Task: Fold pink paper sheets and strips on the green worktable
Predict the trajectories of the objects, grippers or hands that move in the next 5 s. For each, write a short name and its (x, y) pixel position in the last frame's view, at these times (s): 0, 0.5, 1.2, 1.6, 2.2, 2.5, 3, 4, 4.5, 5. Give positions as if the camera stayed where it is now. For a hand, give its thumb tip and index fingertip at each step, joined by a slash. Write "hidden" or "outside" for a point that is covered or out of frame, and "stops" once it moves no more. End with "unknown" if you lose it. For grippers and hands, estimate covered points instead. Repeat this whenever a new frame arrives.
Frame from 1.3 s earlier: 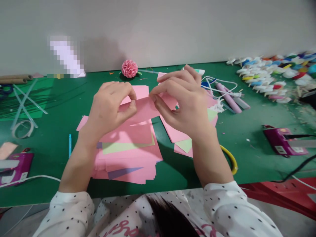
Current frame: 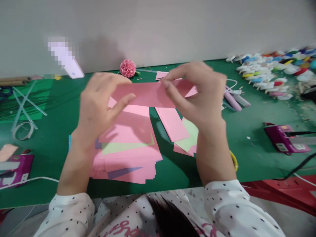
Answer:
pink paper sheet: (150, 94) (141, 122) (135, 119) (131, 115) (129, 112) (131, 113) (141, 102) (156, 105) (171, 85) (151, 67)
left hand: (132, 96)/(131, 87) (145, 106)/(137, 110) (133, 102)/(130, 109) (139, 105)/(138, 109) (136, 101)/(134, 105) (131, 101)/(132, 106) (131, 102)/(132, 107) (118, 99)/(119, 105) (101, 88)/(102, 89) (123, 101)/(120, 73)
right hand: (167, 83)/(164, 90) (151, 103)/(151, 105) (167, 89)/(166, 85) (147, 106)/(146, 108) (150, 100)/(147, 98) (152, 100)/(149, 103) (154, 101)/(151, 99) (169, 83)/(164, 93) (184, 71)/(181, 79) (187, 64)/(182, 56)

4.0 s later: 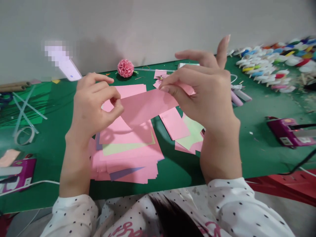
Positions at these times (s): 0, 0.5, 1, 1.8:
pink paper sheet: (154, 104) (169, 84) (148, 66) (130, 98)
left hand: (116, 100)/(117, 107) (99, 90)/(100, 91) (122, 102)/(117, 74) (139, 101)/(121, 62)
right hand: (166, 82)/(162, 92) (181, 68)/(178, 77) (184, 61)/(178, 53) (131, 119)/(137, 63)

